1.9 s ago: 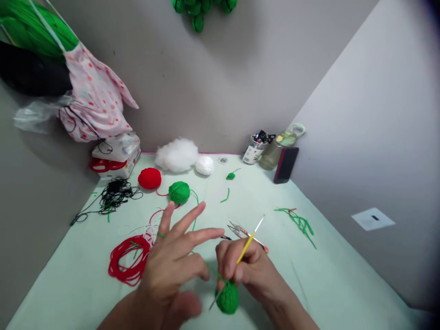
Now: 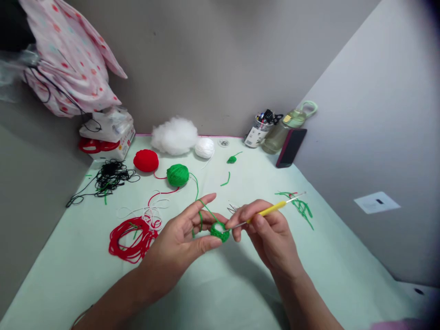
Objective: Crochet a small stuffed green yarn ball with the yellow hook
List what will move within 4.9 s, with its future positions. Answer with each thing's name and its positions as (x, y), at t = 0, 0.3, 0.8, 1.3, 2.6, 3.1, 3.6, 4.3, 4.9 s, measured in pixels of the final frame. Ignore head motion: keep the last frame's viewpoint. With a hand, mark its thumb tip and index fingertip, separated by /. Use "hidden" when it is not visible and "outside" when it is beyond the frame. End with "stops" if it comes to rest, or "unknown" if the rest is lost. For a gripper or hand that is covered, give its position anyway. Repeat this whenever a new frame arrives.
yellow-handled crochet hook: (268, 211) (276, 219) (255, 295) (250, 286) (277, 212) (272, 222) (269, 213) (281, 286) (277, 210)
small green crocheted ball: (220, 232) (218, 232) (219, 230) (225, 235) (222, 241) (219, 233) (219, 236) (226, 238) (218, 236)
left hand: (226, 233)/(214, 194) (224, 235)/(213, 196) (224, 226)/(202, 192) (227, 232)/(209, 196) (224, 234)/(232, 207) (229, 240)/(221, 200) (228, 244)/(223, 205) (236, 239)/(225, 203) (220, 220)/(232, 209)
right hand: (255, 215)/(242, 221) (254, 224)/(241, 229) (228, 244)/(215, 250) (226, 244)/(215, 244) (262, 218)/(251, 225) (247, 225)/(236, 224) (253, 220)/(241, 224) (237, 247)/(226, 244) (263, 213)/(252, 218)

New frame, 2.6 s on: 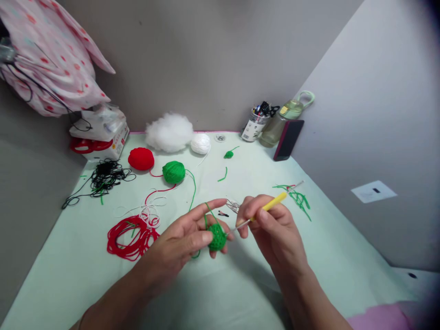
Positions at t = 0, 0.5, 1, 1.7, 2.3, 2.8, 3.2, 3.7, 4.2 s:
yellow-handled crochet hook: (270, 205) (266, 216) (263, 206) (273, 278) (270, 203) (269, 202) (285, 203) (282, 219) (283, 228)
small green crocheted ball: (217, 237) (214, 228) (214, 231) (220, 233) (213, 232) (215, 229) stops
left hand: (217, 229)/(227, 202) (223, 235)/(216, 196) (223, 239)/(218, 200) (229, 234)/(221, 198) (213, 215)/(227, 204) (215, 219)/(224, 201) (217, 218)/(226, 210) (217, 218)/(222, 216) (217, 218)/(219, 216)
right hand: (255, 212)/(244, 219) (240, 219)/(230, 219) (247, 214)/(235, 219) (231, 241)/(218, 239) (256, 206)/(246, 212) (254, 204)/(245, 211) (265, 201)/(255, 203) (252, 216)/(242, 214) (245, 220)/(237, 219)

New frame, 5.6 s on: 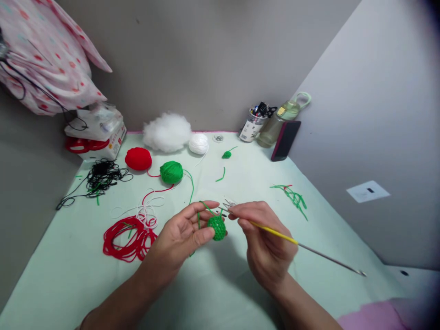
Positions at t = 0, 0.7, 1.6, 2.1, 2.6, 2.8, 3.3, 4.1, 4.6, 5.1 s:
yellow-handled crochet hook: (274, 233) (280, 216) (273, 220) (255, 225) (253, 207) (252, 201) (262, 208) (261, 226) (279, 221) (275, 218)
small green crocheted ball: (217, 228) (213, 225) (217, 230) (214, 230) (211, 228) (209, 226) (209, 228) (210, 234) (210, 229) (212, 234)
left hand: (218, 224)/(218, 206) (216, 217)/(220, 212) (217, 223)/(222, 209) (219, 234)/(208, 186) (218, 233)/(209, 187) (216, 232)/(209, 189) (215, 232)/(211, 192) (217, 236)/(215, 200) (214, 235)/(207, 196) (214, 237)/(213, 197)
right hand: (239, 219)/(230, 216) (249, 212)/(241, 212) (243, 217)/(233, 215) (223, 224)/(216, 220) (232, 212)/(225, 212) (237, 205)/(230, 212) (241, 216)/(231, 219) (234, 233)/(222, 237) (251, 224)/(239, 229) (247, 224)/(235, 230)

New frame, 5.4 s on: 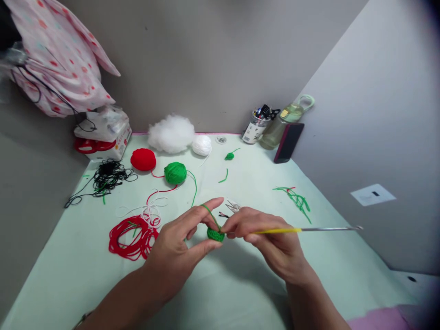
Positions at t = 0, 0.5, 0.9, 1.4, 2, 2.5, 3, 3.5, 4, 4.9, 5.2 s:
yellow-handled crochet hook: (276, 231) (275, 259) (273, 214) (269, 231) (264, 292) (282, 259) (278, 265) (273, 272) (263, 228) (259, 211) (257, 210)
small green crocheted ball: (216, 235) (211, 222) (215, 230) (212, 230) (212, 225) (218, 223) (220, 228) (207, 227) (202, 226) (210, 232) (211, 232)
left hand: (217, 238)/(222, 227) (215, 225)/(206, 189) (218, 232)/(214, 195) (214, 231)/(219, 221) (218, 227)/(207, 190) (218, 224)/(204, 193) (223, 221)/(217, 195) (214, 229)/(211, 188) (203, 234)/(209, 192) (211, 225)/(217, 196) (211, 226)/(217, 196)
right hand: (245, 235)/(231, 241) (235, 233)/(222, 237) (249, 222)/(239, 225) (239, 234)/(225, 239) (225, 237)/(212, 240) (242, 238)/(227, 234) unknown

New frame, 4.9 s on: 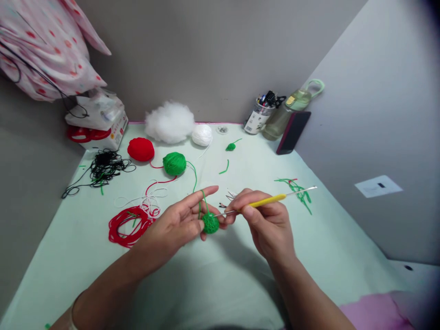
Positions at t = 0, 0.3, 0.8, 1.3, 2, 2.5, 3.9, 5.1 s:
yellow-handled crochet hook: (264, 202) (262, 201) (261, 198) (266, 199) (262, 207) (278, 196) (262, 199) (278, 265)
left hand: (212, 216)/(218, 187) (212, 217)/(218, 186) (212, 218)/(214, 179) (215, 223)/(220, 187) (221, 225)/(219, 186) (218, 220)/(221, 203) (223, 223)/(217, 187) (224, 221)/(219, 185)
right hand: (243, 207)/(234, 207) (240, 207)/(232, 208) (241, 202)/(233, 205) (247, 203)/(238, 207) (237, 206)/(228, 206) (256, 195)/(246, 196) (242, 204)/(232, 206) (236, 234)/(226, 225)

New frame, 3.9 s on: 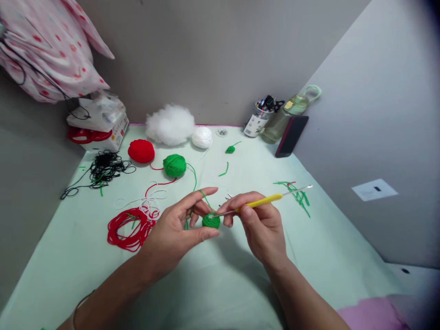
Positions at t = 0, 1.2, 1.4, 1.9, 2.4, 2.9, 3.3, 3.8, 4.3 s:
yellow-handled crochet hook: (261, 202) (276, 266) (280, 236) (262, 202) (253, 206) (259, 201) (261, 209) (257, 207) (261, 204)
left hand: (222, 225)/(216, 189) (223, 223)/(218, 188) (219, 220)/(213, 184) (215, 215)/(218, 188) (212, 215)/(216, 185) (209, 213)/(217, 189) (217, 222)/(218, 186) (221, 228)/(214, 185) (221, 228)/(215, 188)
right hand: (242, 206)/(231, 208) (236, 236)/(226, 227) (241, 225)/(232, 218) (244, 207)/(236, 204) (238, 208)/(234, 213) (244, 204)/(236, 207) (242, 212)/(234, 214) (237, 210)/(229, 210) (243, 210)/(230, 215)

